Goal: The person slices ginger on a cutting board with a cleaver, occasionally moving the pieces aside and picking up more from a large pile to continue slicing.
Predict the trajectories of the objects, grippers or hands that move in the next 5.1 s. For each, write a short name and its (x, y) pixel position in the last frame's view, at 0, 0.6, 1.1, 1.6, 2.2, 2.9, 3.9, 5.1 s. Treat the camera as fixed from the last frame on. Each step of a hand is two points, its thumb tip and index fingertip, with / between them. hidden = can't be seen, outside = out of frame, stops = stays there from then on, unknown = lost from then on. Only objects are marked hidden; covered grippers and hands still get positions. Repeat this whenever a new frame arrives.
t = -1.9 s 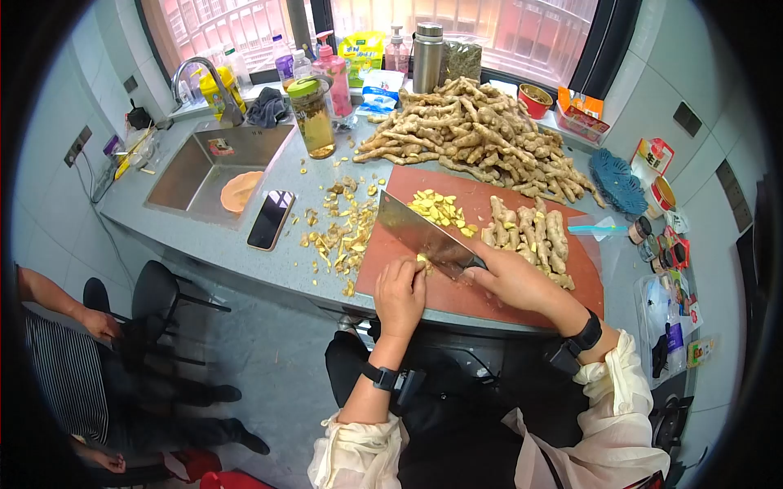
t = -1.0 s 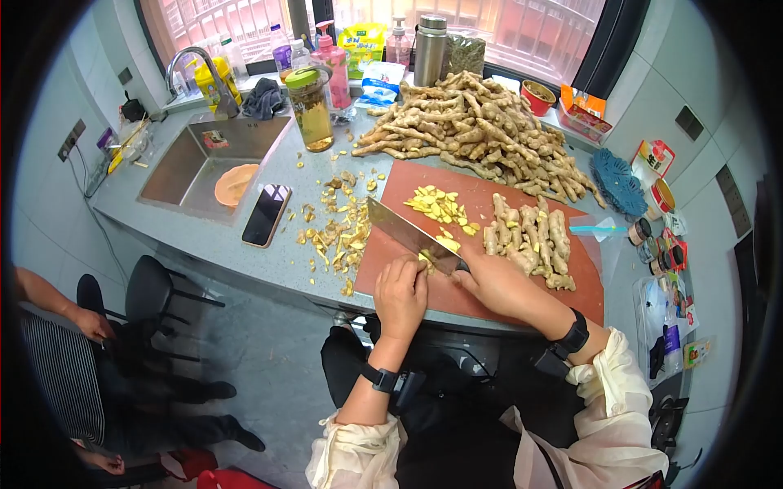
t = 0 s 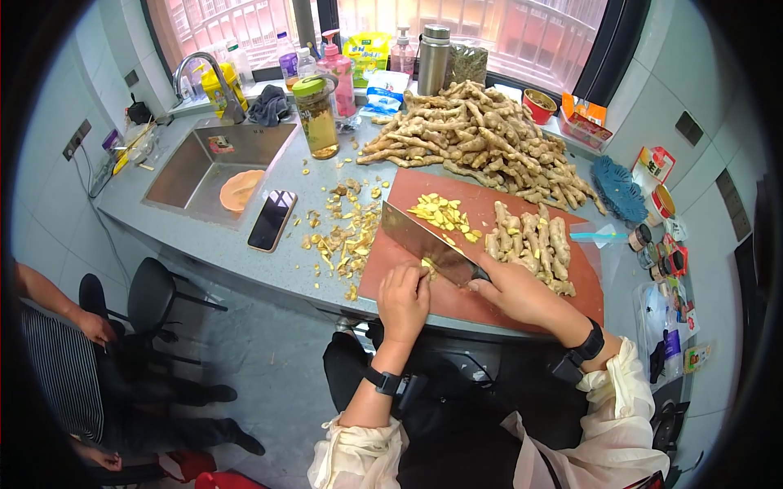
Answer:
steel cleaver with black handle: (429, 242) (429, 244) (427, 241) (422, 243) (427, 236) (413, 239) (427, 241) (440, 224)
right hand: (472, 287)/(478, 264) (472, 287)/(479, 264) (474, 286)/(477, 259) (461, 285)/(470, 267) (473, 284)/(471, 257) (451, 285)/(462, 270) (468, 285)/(476, 269) (478, 274)/(477, 262)

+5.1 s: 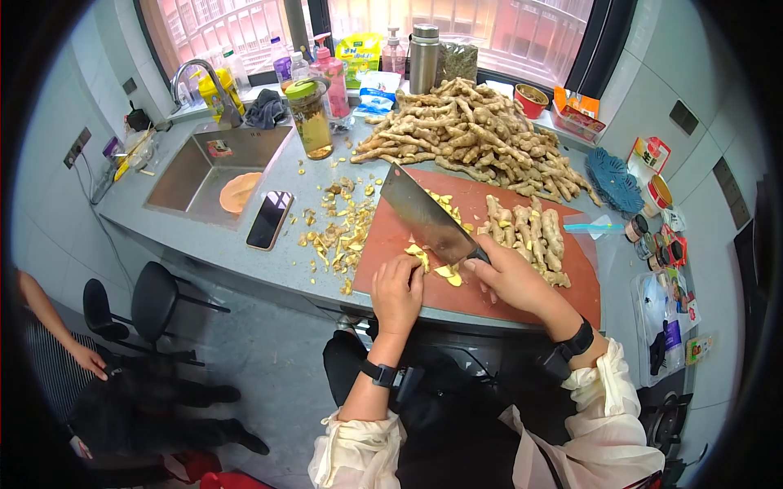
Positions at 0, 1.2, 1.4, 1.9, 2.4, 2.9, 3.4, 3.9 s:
steel cleaver with black handle: (428, 218) (441, 182) (453, 176) (522, 192) (521, 214) (525, 214) (466, 227) (450, 231)
knobby ginger piece: (485, 229) (485, 229) (485, 229) (485, 229) (493, 249) (484, 252) (455, 270) (455, 270)
left hand: (419, 269)/(416, 264) (379, 284)/(377, 277) (387, 285)/(384, 277) (439, 274)/(437, 263) (478, 242)/(487, 228) (459, 249)/(472, 239) (391, 257)/(391, 231) (466, 256)/(465, 237)
right hand: (467, 265)/(467, 254) (475, 214)/(471, 201) (487, 214)/(479, 212) (536, 245)/(527, 237) (534, 268)/(526, 251) (537, 268)/(528, 257) (519, 270)/(520, 241) (503, 264)/(501, 246)

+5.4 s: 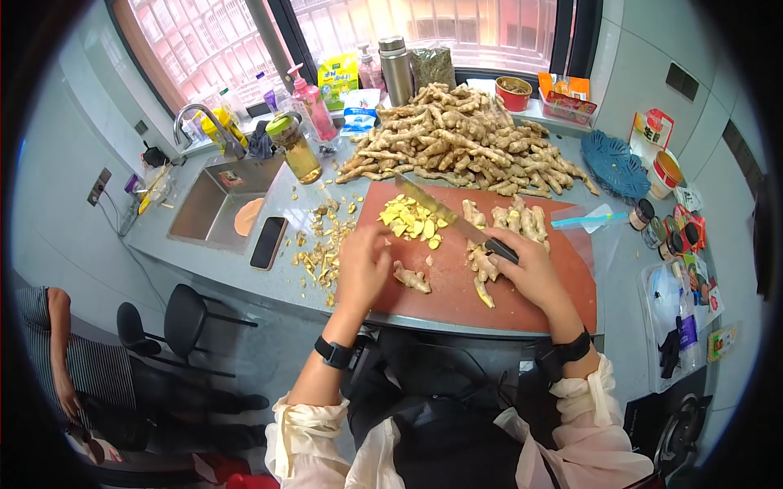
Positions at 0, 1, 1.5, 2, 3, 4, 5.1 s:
steel cleaver with black handle: (440, 211) (415, 245) (416, 246) (424, 242) (400, 255) stops
knobby ginger piece: (412, 279) (394, 283) (394, 277) (390, 284) stops
left hand: (386, 249)/(384, 234) (392, 292)/(385, 279) (389, 287)/(391, 271) (391, 293)/(386, 280) (385, 288)/(381, 281) stops
right hand: (490, 261)/(486, 232) (466, 281)/(459, 258) (462, 286)/(458, 264) (464, 293)/(461, 270) (453, 285)/(455, 272) (450, 287)/(459, 272) (447, 288)/(458, 275)

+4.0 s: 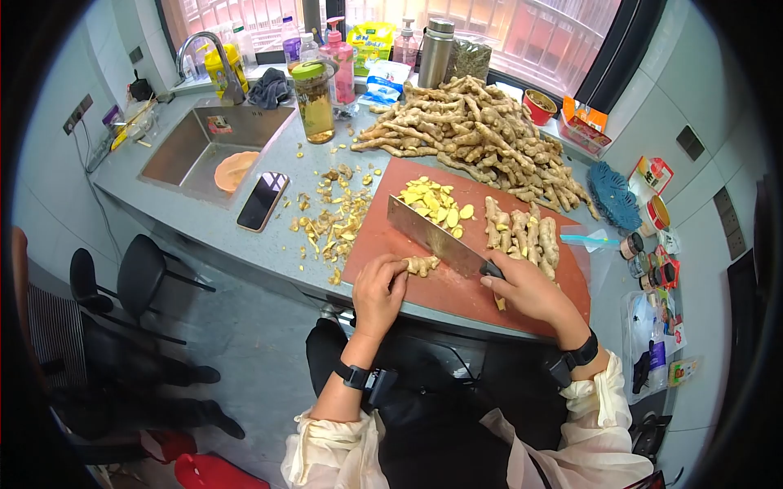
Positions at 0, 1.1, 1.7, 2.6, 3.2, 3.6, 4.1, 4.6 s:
steel cleaver with black handle: (436, 237) (433, 237) (428, 233) (419, 232) (429, 236) (413, 236) (429, 236) (416, 231)
right hand: (483, 281)/(490, 267) (478, 282)/(487, 270) (473, 279)/(484, 267) (463, 279)/(463, 261) (475, 283)/(483, 269) (458, 279)/(468, 265) (476, 280)/(484, 266) (457, 279)/(468, 264)

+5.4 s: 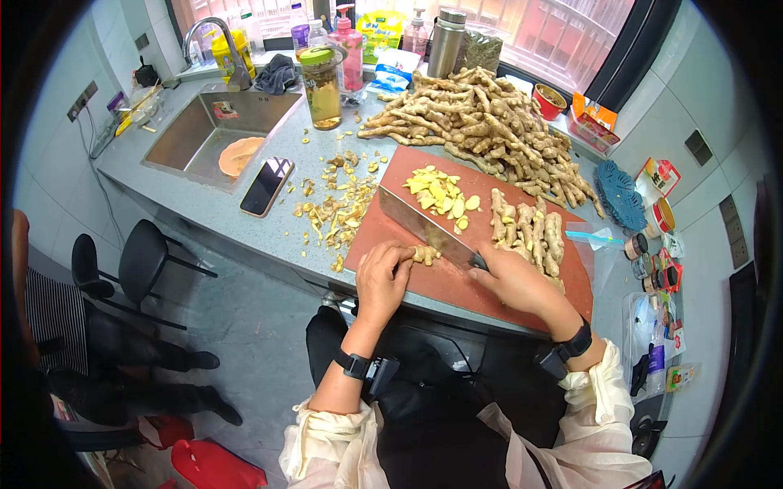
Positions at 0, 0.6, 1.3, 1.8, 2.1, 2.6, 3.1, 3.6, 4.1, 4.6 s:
steel cleaver with black handle: (427, 227) (432, 224) (422, 222) (428, 228) (429, 229) (428, 219) (428, 223) (428, 228) (416, 225) (428, 200)

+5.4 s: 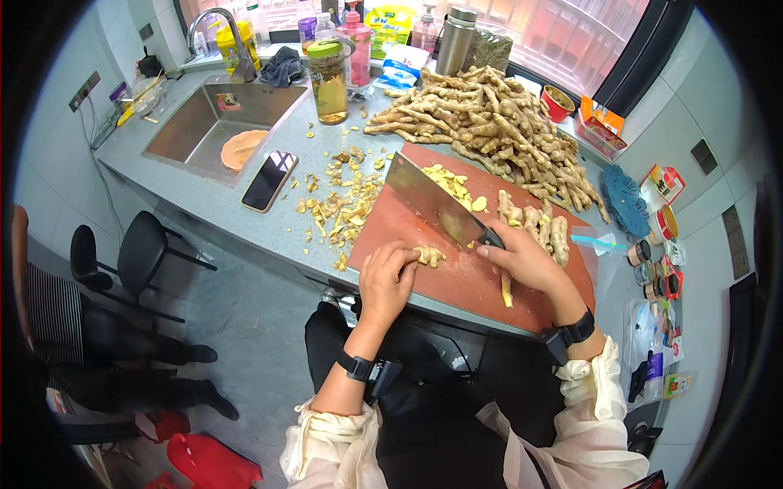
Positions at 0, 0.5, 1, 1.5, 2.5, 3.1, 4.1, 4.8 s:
steel cleaver with black handle: (436, 202) (431, 226) (418, 222) (433, 229) (427, 227) (426, 224) (449, 224) (461, 194)
right hand: (480, 249)/(481, 238) (480, 275)/(483, 259) (457, 270)/(471, 256) (483, 279)/(486, 261) (474, 277)/(479, 258) (467, 275)/(476, 259) (492, 267)/(495, 259) (498, 249)/(491, 241)

